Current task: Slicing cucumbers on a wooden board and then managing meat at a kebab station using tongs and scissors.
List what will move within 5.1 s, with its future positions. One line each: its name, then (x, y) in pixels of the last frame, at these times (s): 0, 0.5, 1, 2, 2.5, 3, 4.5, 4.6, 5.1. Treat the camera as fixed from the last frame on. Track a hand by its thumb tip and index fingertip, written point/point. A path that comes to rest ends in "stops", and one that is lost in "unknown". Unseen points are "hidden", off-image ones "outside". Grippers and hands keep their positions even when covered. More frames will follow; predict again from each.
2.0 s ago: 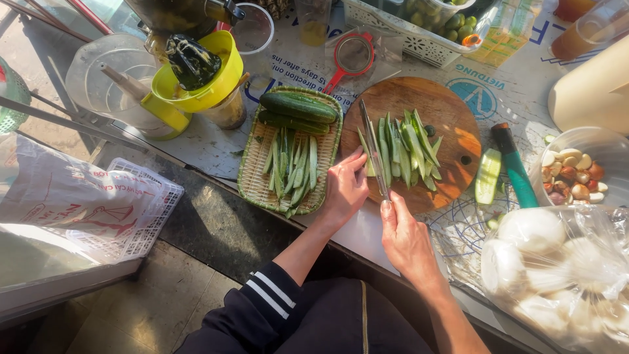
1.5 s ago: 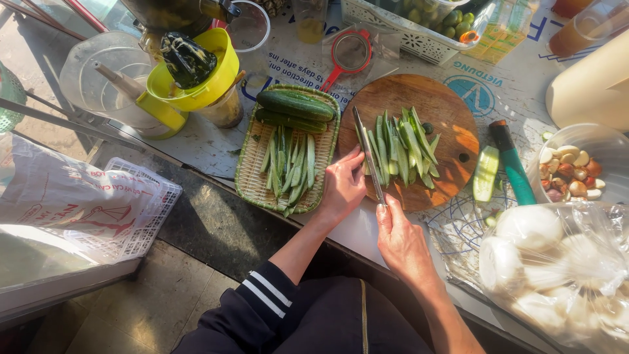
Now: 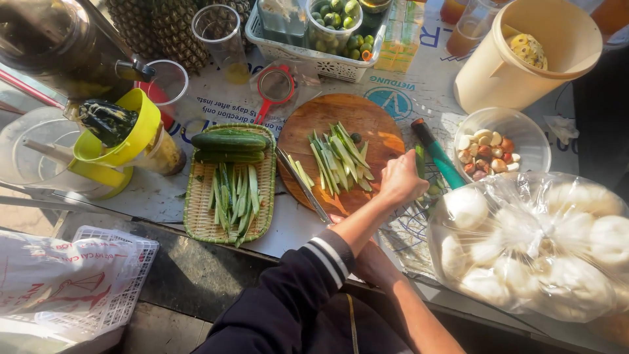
kitchen knife with orange handle: (312, 197) (304, 185) (338, 178) (323, 174) (325, 182) (323, 173) stops
cucumber half: (420, 161) (422, 154) (319, 157) (314, 169) (316, 170) (313, 171) (307, 173) stops
left hand: (419, 186)/(414, 157) (417, 166)/(402, 148) (301, 173)/(311, 154) (313, 177)/(315, 163) (314, 179)/(318, 164) (310, 179)/(316, 163) (307, 185)/(312, 164) stops
right hand: (348, 234)/(346, 226) (339, 234)/(334, 220) (349, 197)/(342, 199) (334, 203)/(337, 192) (338, 212)/(338, 205) (338, 204)/(337, 200) (333, 208)/(334, 205) stops

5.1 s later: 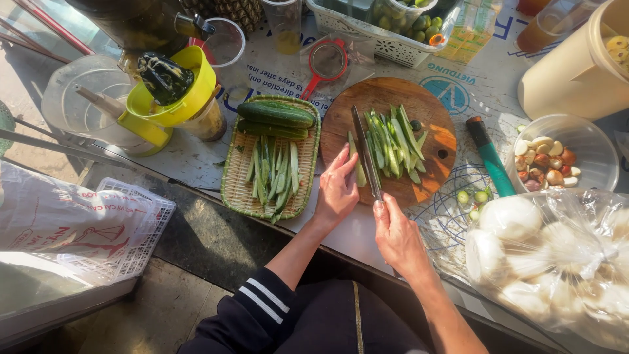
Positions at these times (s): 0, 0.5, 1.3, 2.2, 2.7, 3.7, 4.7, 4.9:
kitchen knife with orange handle: (371, 167) (366, 179) (362, 170) (358, 173) (362, 173) (376, 158) (426, 192) (410, 201)
left hand: (351, 177)/(358, 154) (352, 177)/(357, 156) (352, 172)/(357, 155) (348, 173)/(354, 159) (347, 176)/(351, 162) (363, 177)/(363, 159) (391, 144)/(356, 119) (399, 143)/(366, 115)
right hand: (382, 201)/(377, 199) (378, 213)/(374, 214) (374, 201)/(373, 199) (369, 206)/(369, 203) (374, 206)/(371, 203) (383, 199)/(385, 184) (425, 239)/(432, 226) (412, 233)/(416, 219)

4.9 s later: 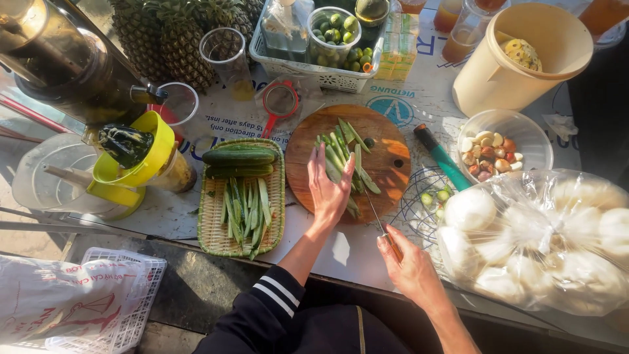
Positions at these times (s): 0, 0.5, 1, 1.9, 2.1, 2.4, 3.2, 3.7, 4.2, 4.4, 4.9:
kitchen knife with orange handle: (374, 211) (389, 187) (388, 186) (373, 185) (377, 207) (372, 215) (378, 216) (256, 250) (264, 246) (280, 242) (271, 274)
bunch of cucumber strips: (346, 162) (350, 166) (345, 167) (347, 166) (345, 161) (351, 161) (355, 138) (234, 184) (245, 194) (240, 202) (243, 202)
long cucumber strip: hidden hidden (330, 123) (318, 136) stops
left hand: (351, 161)/(320, 142) (337, 135)/(320, 120) (334, 128)/(321, 113) (356, 157)/(329, 141) (362, 162)/(339, 143) (363, 175)/(353, 147) (379, 160)/(370, 128) (244, 202)/(232, 173) (249, 215)/(247, 185) (224, 204)/(226, 180) (220, 195)/(212, 168)
right hand: (380, 241)/(385, 228) (397, 223)/(403, 212) (394, 215)/(399, 205) (386, 218)/(388, 206) (387, 223)/(386, 213) (379, 223)/(379, 236) (386, 221)/(374, 232) (264, 260)/(257, 249) (270, 278)/(276, 268) (285, 279)/(301, 257) (277, 311)/(288, 289)

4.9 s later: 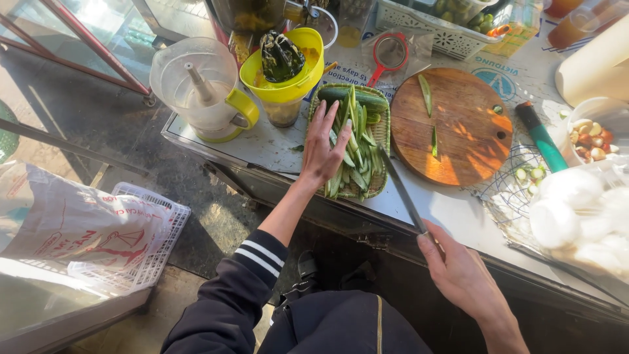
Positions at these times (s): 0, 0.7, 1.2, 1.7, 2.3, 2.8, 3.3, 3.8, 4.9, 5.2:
kitchen knife with orange handle: (409, 205) (420, 185) (486, 189) (463, 179) (457, 129) (459, 126) (459, 126) (459, 126) hidden hidden
bunch of cucumber strips: (355, 141) (355, 152) (343, 140) (343, 140) (343, 140) (343, 140) (343, 140) (387, 172) outside outside
woven basket of cucumbers: (349, 141) (349, 141) (349, 141) (349, 141) (349, 141) (349, 141) (348, 141) (385, 164) outside outside
long cucumber strip: (426, 94) (426, 94) (423, 82) (441, 127) hidden hidden hidden hidden hidden hidden
left hand: (349, 126)/(337, 100) (365, 119)/(364, 106) (433, 99)/(431, 81) (444, 153)/(446, 132) (442, 141)/(436, 134) unknown
right hand: (421, 238)/(416, 224) (434, 224)/(432, 208) (493, 214)/(478, 211) (477, 198)/(468, 202) (468, 166)/(462, 151) (377, 171)/(376, 163) (376, 181)/(382, 164) (419, 220)/(421, 201) outside outside

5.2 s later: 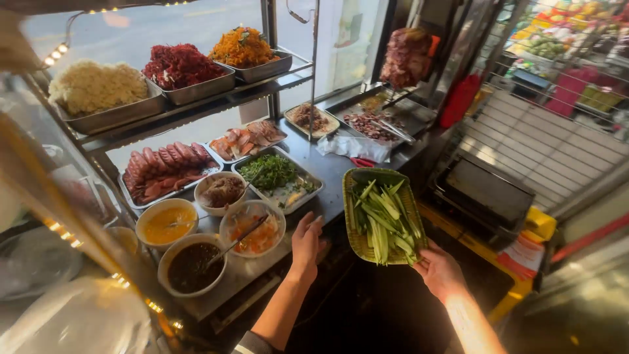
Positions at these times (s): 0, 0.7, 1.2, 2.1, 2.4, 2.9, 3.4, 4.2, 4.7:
bunch of cucumber strips: (386, 218) (333, 169) (323, 167) (319, 162) stops
woven basket of cucumbers: (383, 215) (330, 171) (320, 167) (316, 161) stops
clear plastic bag: (352, 147) (352, 147) (352, 147) (353, 148) (353, 154) (355, 150) (348, 134) (348, 147) (348, 147)
red-handled scissors: (361, 161) (361, 161) (361, 161) (361, 161) (361, 161) (361, 161) (354, 155) (436, 109) (430, 84)
left hand: (319, 219)/(312, 212) (294, 208)/(294, 219) (294, 203)/(296, 216) (348, 153)/(350, 165) (367, 142)/(365, 153) (382, 151)/(378, 154) (354, 126)/(348, 123) (397, 126)/(391, 130) (416, 124)/(399, 137)
right hand: (421, 250)/(417, 236) (359, 176)/(355, 169) (347, 170)/(342, 164) (367, 154)/(366, 155) (378, 151)/(374, 145) (401, 136)/(401, 125) (364, 163)/(361, 151) (436, 103)/(430, 112) (430, 73)/(425, 85)

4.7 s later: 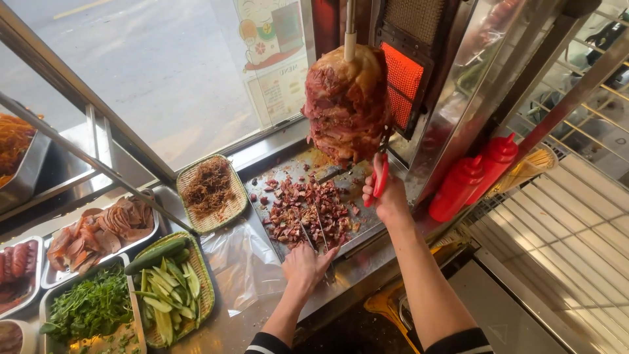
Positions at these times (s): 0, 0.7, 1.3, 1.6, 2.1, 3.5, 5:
red-handled scissors: (380, 169) (356, 221) (355, 193) (356, 209) (359, 183) (334, 205) (345, 196)
metal tongs: (316, 237) (281, 203) (298, 160) (300, 166) (307, 173) (303, 172) (318, 174)
left hand: (336, 250)/(310, 263) (281, 216)/(288, 221) (291, 177)/(301, 171) (295, 185)/(301, 176) (301, 196)/(304, 189) (296, 198)/(298, 185) (305, 203)/(307, 188)
right hand: (376, 154)/(370, 171) (348, 214)/(343, 227) (354, 182)/(343, 190) (351, 199)/(342, 206) (353, 172)/(349, 186) (329, 201)/(317, 205) (338, 188)/(335, 190)

